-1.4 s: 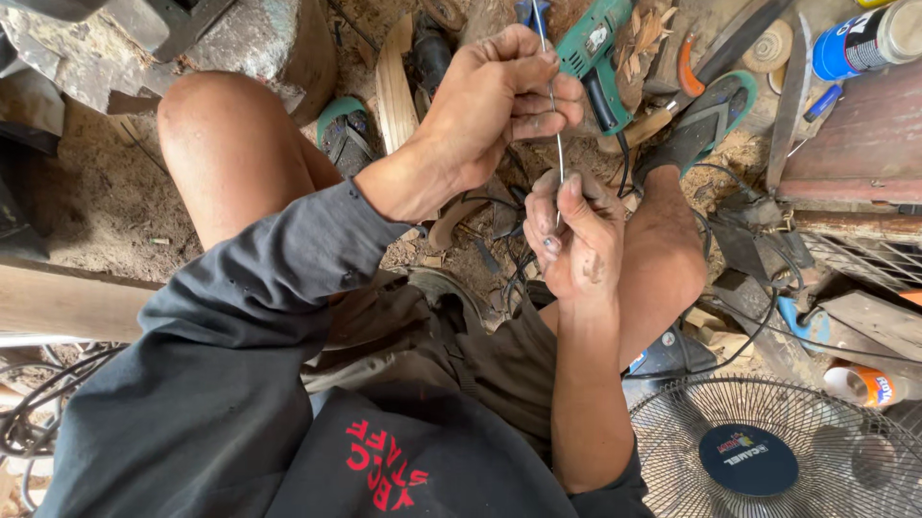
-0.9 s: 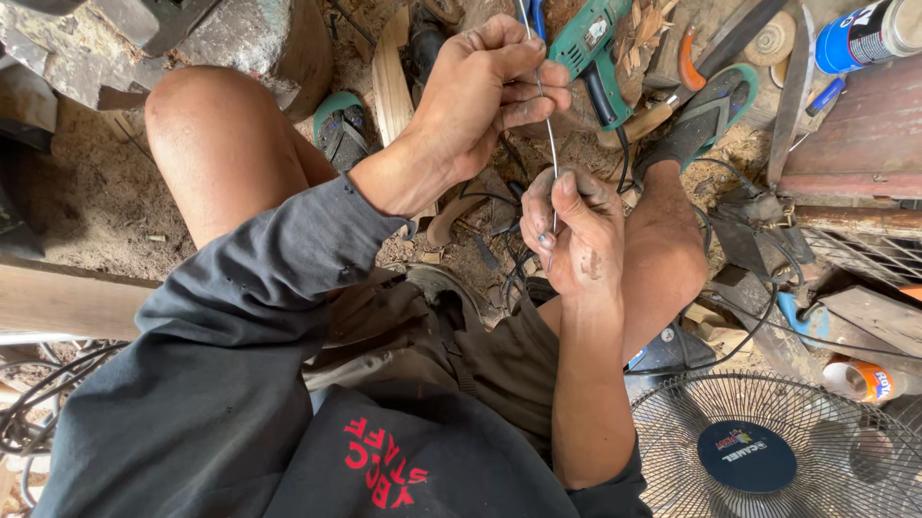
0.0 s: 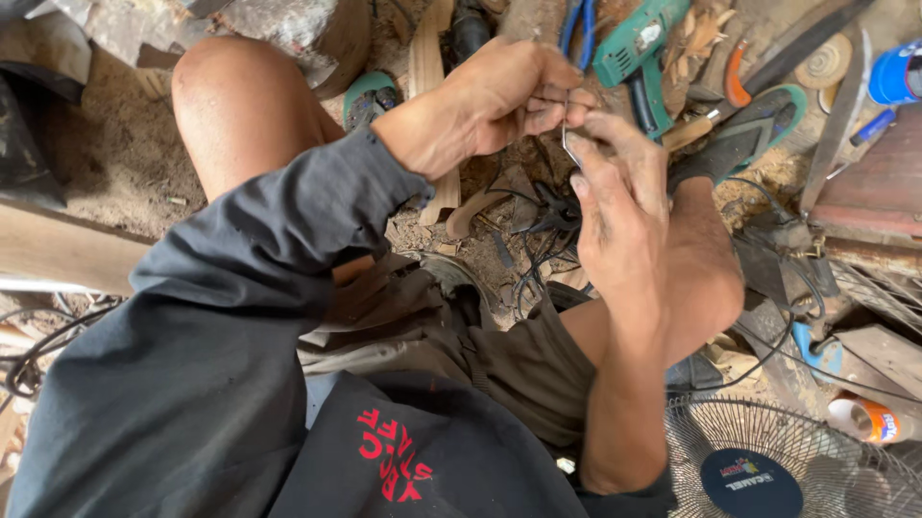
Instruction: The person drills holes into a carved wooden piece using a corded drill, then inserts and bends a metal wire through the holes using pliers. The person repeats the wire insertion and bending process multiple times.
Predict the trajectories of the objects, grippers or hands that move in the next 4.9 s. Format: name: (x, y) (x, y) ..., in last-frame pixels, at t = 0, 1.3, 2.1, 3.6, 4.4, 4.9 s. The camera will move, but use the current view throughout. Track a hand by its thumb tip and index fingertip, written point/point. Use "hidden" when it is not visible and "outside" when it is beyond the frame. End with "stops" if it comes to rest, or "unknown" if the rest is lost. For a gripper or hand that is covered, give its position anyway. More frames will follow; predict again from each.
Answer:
thin metal wire: (566, 141) (552, 209) (489, 213) (521, 208) (527, 211) (516, 218)
carved wooden piece: (426, 75) (428, 68) (531, 67) (506, 93) (509, 98) (519, 118)
left hand: (573, 74)/(583, 86) (422, 85)/(439, 92) (457, 54)/(548, 122) (479, 65)/(554, 139) (510, 95)/(576, 101) (507, 104)/(566, 104)
right hand: (578, 172)/(576, 146) (619, 119)/(627, 144) (506, 249)/(501, 235) (536, 250)/(530, 240) (540, 234)/(519, 243) (519, 237)/(524, 219)

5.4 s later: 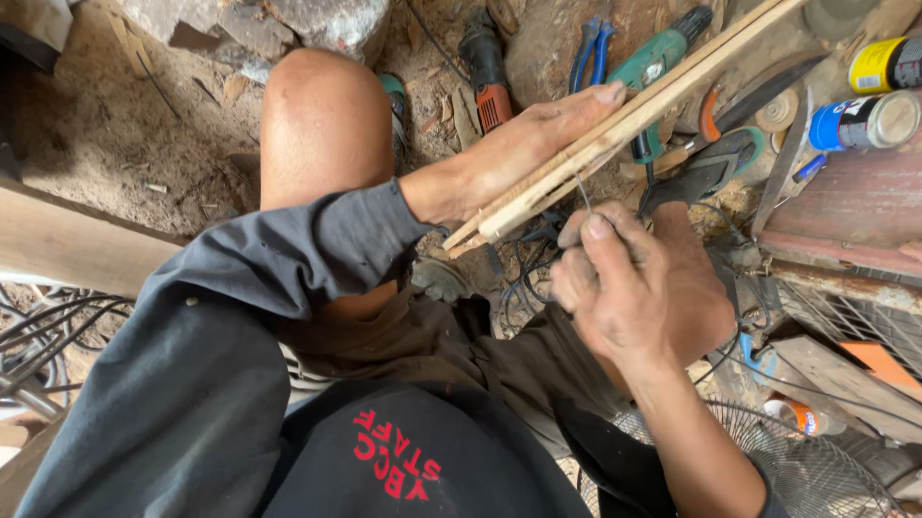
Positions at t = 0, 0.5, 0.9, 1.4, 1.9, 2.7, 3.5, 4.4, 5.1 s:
thin metal wire: (586, 201) (596, 199) (596, 202) (593, 204) (590, 205) (578, 229) (581, 222) (527, 304) (596, 255)
carved wooden piece: (634, 118) (642, 117) (628, 130) (614, 136) (624, 133) (712, 103) (677, 115) (702, 113) (694, 111)
left hand: (609, 99)/(644, 120) (602, 101)/(634, 113) (610, 109)/(631, 112) (599, 119)/(616, 111) (605, 123)/(622, 106) (618, 153)/(656, 96) (615, 146)/(648, 131) (611, 173)/(649, 115) (625, 185)/(637, 103)
right hand: (596, 221)/(579, 238) (602, 229)/(586, 240) (601, 221)/(609, 208) (604, 222)/(606, 210) (592, 235)/(598, 219) (589, 252)/(575, 269) (583, 250)/(586, 241) (577, 267)/(572, 290) (586, 256)/(583, 262)

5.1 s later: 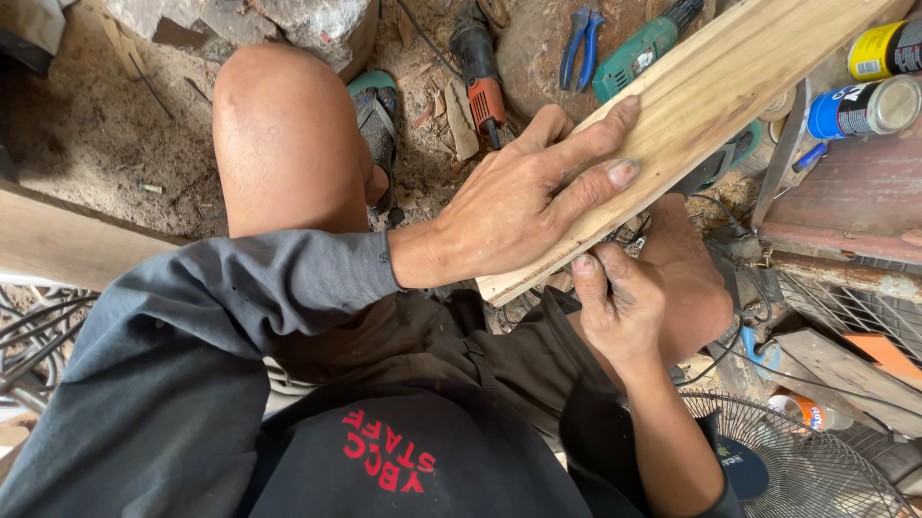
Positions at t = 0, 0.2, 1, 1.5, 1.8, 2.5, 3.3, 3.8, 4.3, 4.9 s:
thin metal wire: (594, 255) (596, 254) (494, 320) (531, 309) (503, 152) (532, 313) hidden hidden hidden outside
carved wooden piece: (691, 108) (701, 107) (694, 135) (702, 134) (678, 134) (685, 147) (633, 191) (716, 185) (681, 23) outside
blue-handled pliers: (582, 40) (582, 40) (582, 40) (582, 40) (582, 40) (582, 40) (582, 40) (582, 40) (582, 40) (619, 76)
left hand: (621, 183)/(634, 100) (627, 189)/(638, 101) (609, 180)/(630, 132) (609, 189)/(638, 129) (613, 181)/(627, 133) (602, 201)/(618, 150) (620, 243)/(604, 198) (752, 154)/(721, 165) outside outside
right hand: (583, 255)/(581, 261) (585, 256)/(580, 252) (591, 270)/(577, 280) (593, 277)/(594, 307) (584, 265)/(576, 261) (582, 277)/(586, 310) (592, 298)/(605, 271) (685, 334)/(674, 330) (588, 111)/(617, 85) (543, 55)/(568, 37)

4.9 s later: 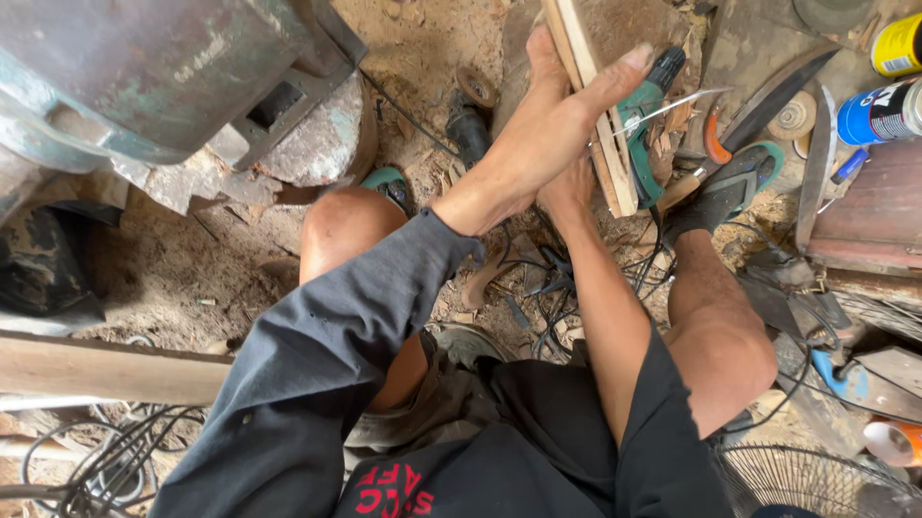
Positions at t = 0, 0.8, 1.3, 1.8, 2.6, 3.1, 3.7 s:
thin metal wire: (666, 109) (753, 163) (713, 155) (801, 194) (807, 251) (783, 254) (768, 257)
carved wooden piece: (588, 79) (623, 106) (683, 173) (649, 136) (643, 134) (639, 133) (574, 115)
blue-handled pliers: (587, 188) (657, 301) (630, 319) (668, 320) (667, 308) (654, 300) (641, 300)
left hand: (629, 67)/(575, 13) (681, 134)/(636, 61) (679, 139)/(637, 71) (688, 157)/(690, 134) (696, 179)/(692, 172) (676, 177)/(672, 160) (588, 122)/(581, 88)
right hand: (526, 146)/(548, 122) (621, 312)/(613, 296) (618, 341)/(593, 340) (677, 354)/(630, 302) (680, 337)/(638, 349) (672, 320)/(613, 318) (658, 315)/(614, 310)

